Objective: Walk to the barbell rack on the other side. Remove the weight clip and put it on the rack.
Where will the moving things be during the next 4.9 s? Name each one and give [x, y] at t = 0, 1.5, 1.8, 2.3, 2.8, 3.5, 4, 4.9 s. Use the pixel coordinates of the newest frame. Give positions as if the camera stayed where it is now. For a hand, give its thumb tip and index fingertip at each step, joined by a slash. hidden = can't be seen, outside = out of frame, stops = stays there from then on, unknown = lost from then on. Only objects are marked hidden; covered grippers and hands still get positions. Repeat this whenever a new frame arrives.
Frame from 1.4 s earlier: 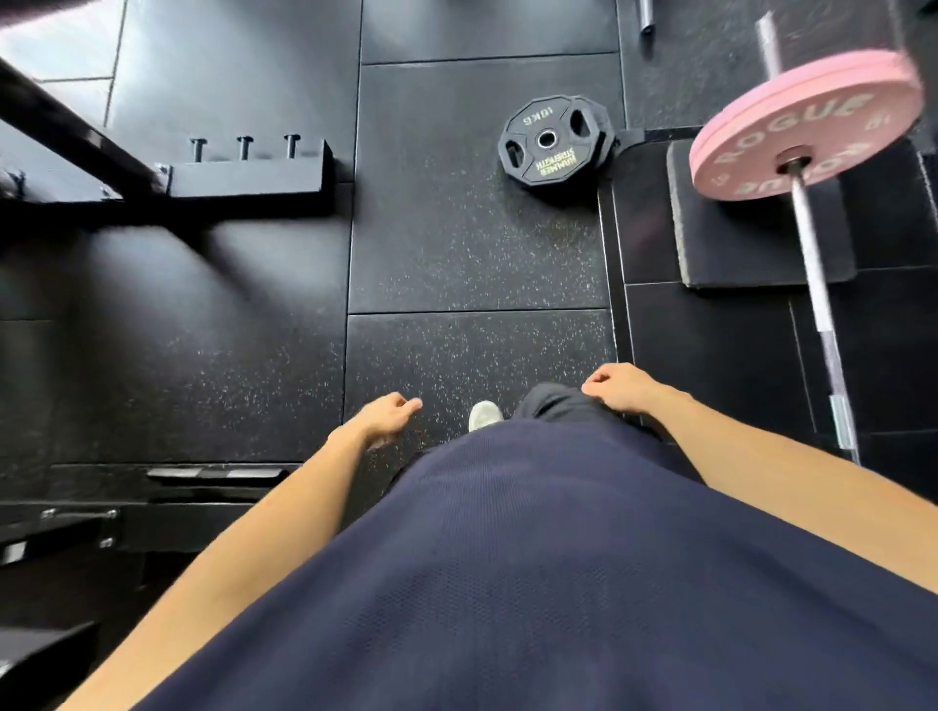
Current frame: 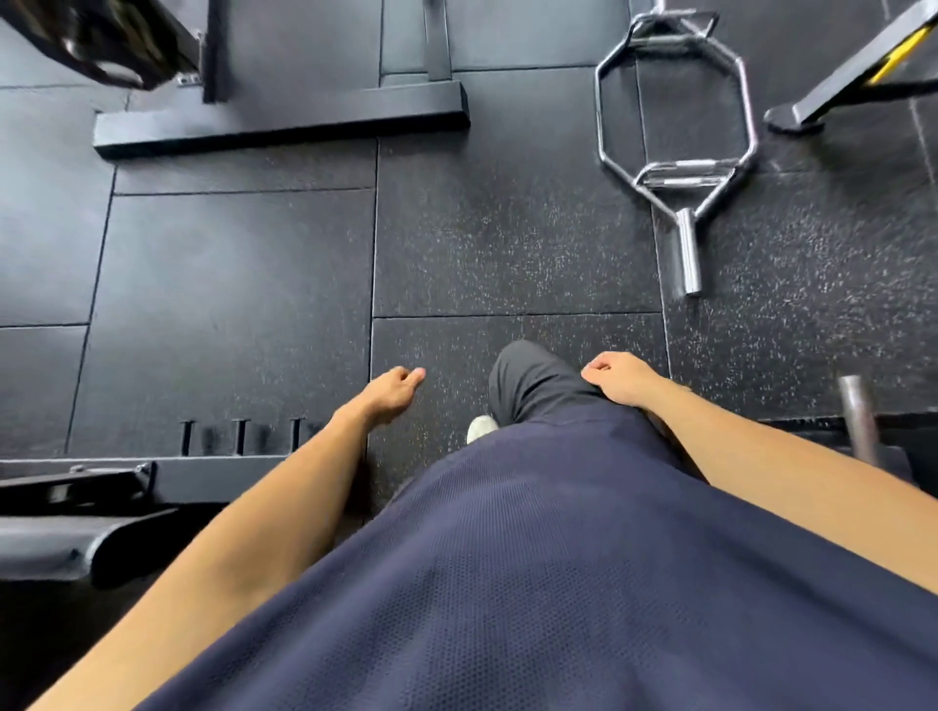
left hand: [425, 370]/[416, 391] [91, 146]/[111, 170] [28, 117]/[47, 138] outside outside outside outside unknown
right hand: [580, 374]/[583, 380] [167, 42]/[176, 48] [99, 20]/[113, 28] outside outside outside outside unknown

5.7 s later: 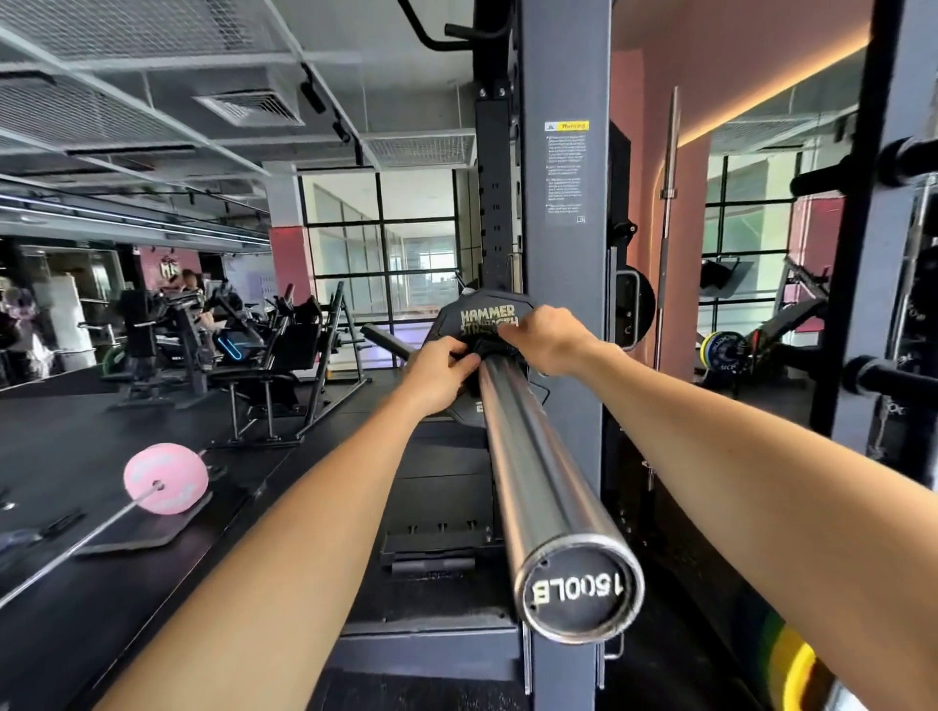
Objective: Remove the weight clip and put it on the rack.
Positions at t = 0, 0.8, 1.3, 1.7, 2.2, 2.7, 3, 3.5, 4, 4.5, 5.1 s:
black barbell collar clip: [495, 347] [501, 353] [509, 365] [536, 419] outside hidden outside [77, 561] [230, 538] [294, 587] [305, 615]
left hand: [475, 356]/[469, 353] [474, 362]/[473, 366] [477, 370]/[474, 375] [490, 418]/[478, 420] [549, 683]/[494, 579] outside/[39, 668] outside [72, 527]/[90, 524] [217, 532]/[224, 530] [279, 591]/[281, 593] [291, 615]/[289, 619]
right hand: [499, 322]/[530, 348] [530, 330]/[532, 352] [538, 344]/[537, 359] [565, 383]/[566, 391] [692, 536]/[670, 533] outside/[290, 672] [60, 548]/[154, 560] [126, 506]/[148, 536] [249, 525]/[255, 532] [307, 575]/[310, 577] [317, 604]/[326, 611]

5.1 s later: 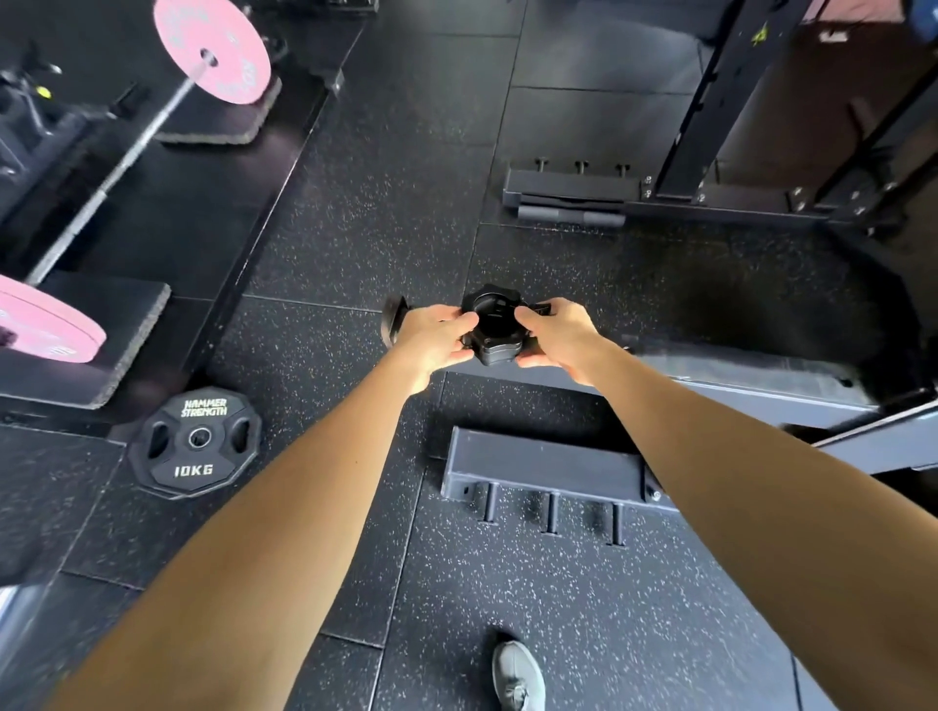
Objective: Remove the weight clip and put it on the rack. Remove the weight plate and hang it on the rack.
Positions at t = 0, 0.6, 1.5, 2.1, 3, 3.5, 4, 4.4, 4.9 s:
black barbell collar clip: [495, 323] [502, 375] hidden hidden hidden hidden hidden hidden hidden
left hand: [474, 321]/[465, 320] [480, 346]/[451, 294] unknown
right hand: [517, 312]/[526, 319] [528, 321]/[559, 261] unknown

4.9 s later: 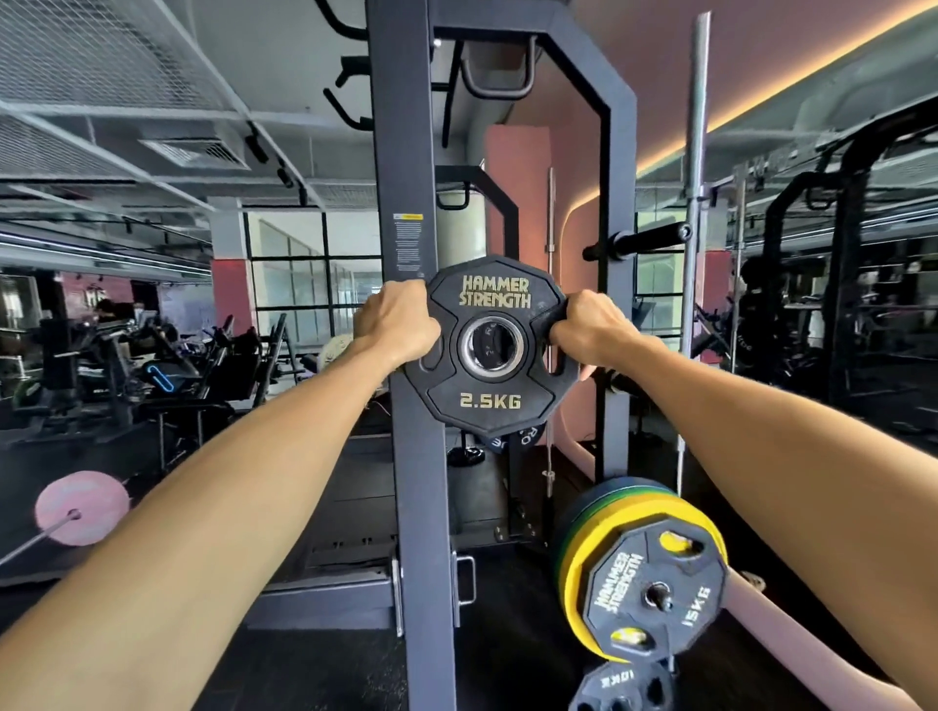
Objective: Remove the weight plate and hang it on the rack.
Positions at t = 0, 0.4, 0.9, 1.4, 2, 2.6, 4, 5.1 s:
black 2.5 kg Hammer Strength plate: [492, 346] [554, 333] [626, 322] [702, 307] [699, 239] [653, 238] [627, 244] [627, 244]
left hand: [411, 321]/[418, 310] [491, 316]/[497, 307] [571, 304]/[572, 298] [656, 289]/[659, 283] [661, 221]/[660, 215] [619, 224]/[621, 220] [616, 299]/[597, 288] [462, 326]/[417, 296]
right hand: [563, 331]/[567, 335] [613, 324]/[616, 327] [677, 317]/[679, 322] [747, 298]/[752, 305] [745, 230]/[744, 239] [685, 232]/[688, 237] [659, 307]/[659, 296] [502, 327]/[494, 303]

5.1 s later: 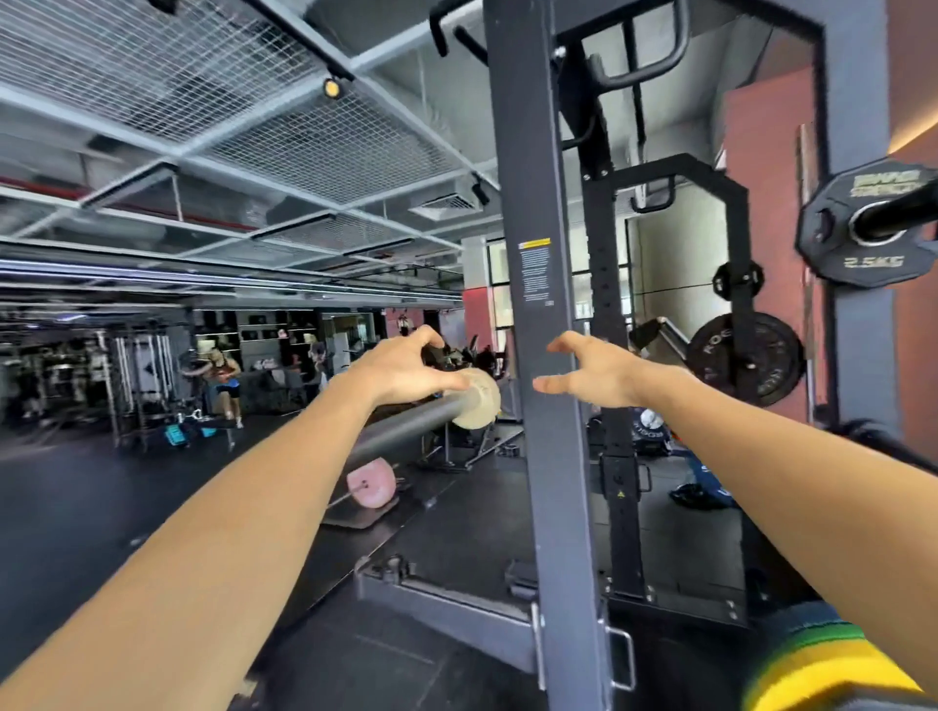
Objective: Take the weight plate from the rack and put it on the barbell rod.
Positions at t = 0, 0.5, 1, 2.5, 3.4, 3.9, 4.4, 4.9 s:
small cream Rogue plate: [472, 397] [472, 397] [472, 397] [410, 423] [298, 435] [428, 391] [583, 362] [748, 334]
left hand: [472, 381]/[444, 346] [347, 387]/[329, 363] [409, 383]/[399, 366] [392, 418]/[395, 415] [296, 419]/[295, 416] [421, 376]/[416, 372] [559, 347]/[560, 345] [712, 318]/[708, 318]
right hand: [531, 380]/[547, 347] [402, 386]/[418, 362] [459, 391]/[477, 373] [426, 412]/[430, 416] [333, 421]/[340, 417] [471, 377]/[486, 375] [622, 348]/[637, 346] [793, 320]/[809, 320]

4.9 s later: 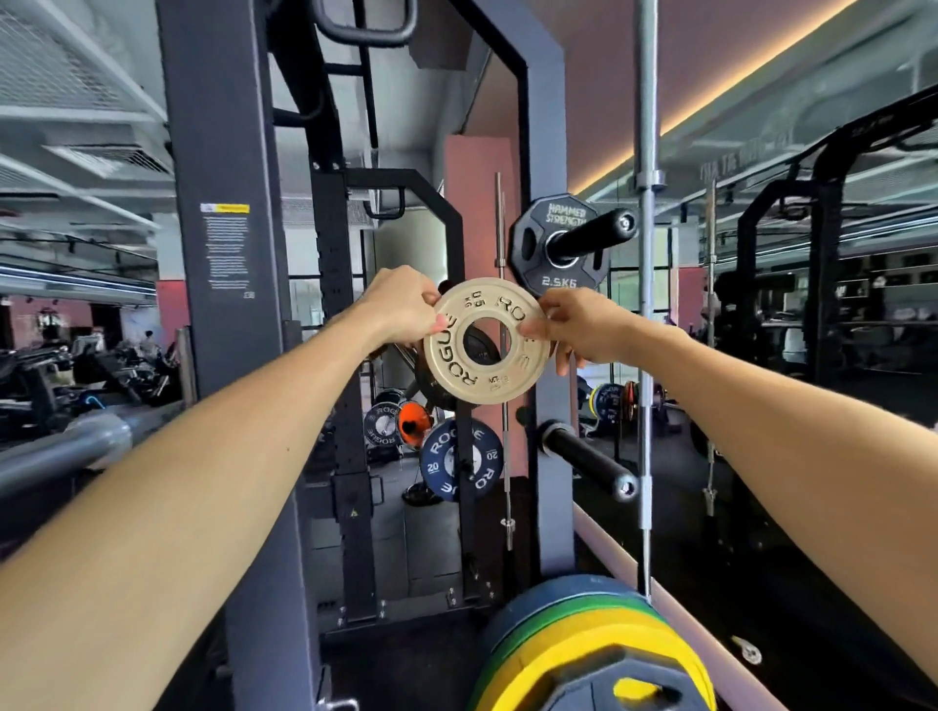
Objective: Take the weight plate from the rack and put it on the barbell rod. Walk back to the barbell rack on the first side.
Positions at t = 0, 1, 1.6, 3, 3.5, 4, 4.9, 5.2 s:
small cream Rogue plate: [487, 340] [674, 220] [605, 241] [615, 251] hidden hidden hidden hidden
left hand: [449, 321]/[444, 321] [590, 201]/[586, 199] [550, 227]/[530, 229] [487, 435]/[440, 416] outside unknown
right hand: [524, 326]/[535, 327] [659, 210]/[677, 215] [596, 236]/[619, 246] [532, 431]/[514, 403] outside unknown

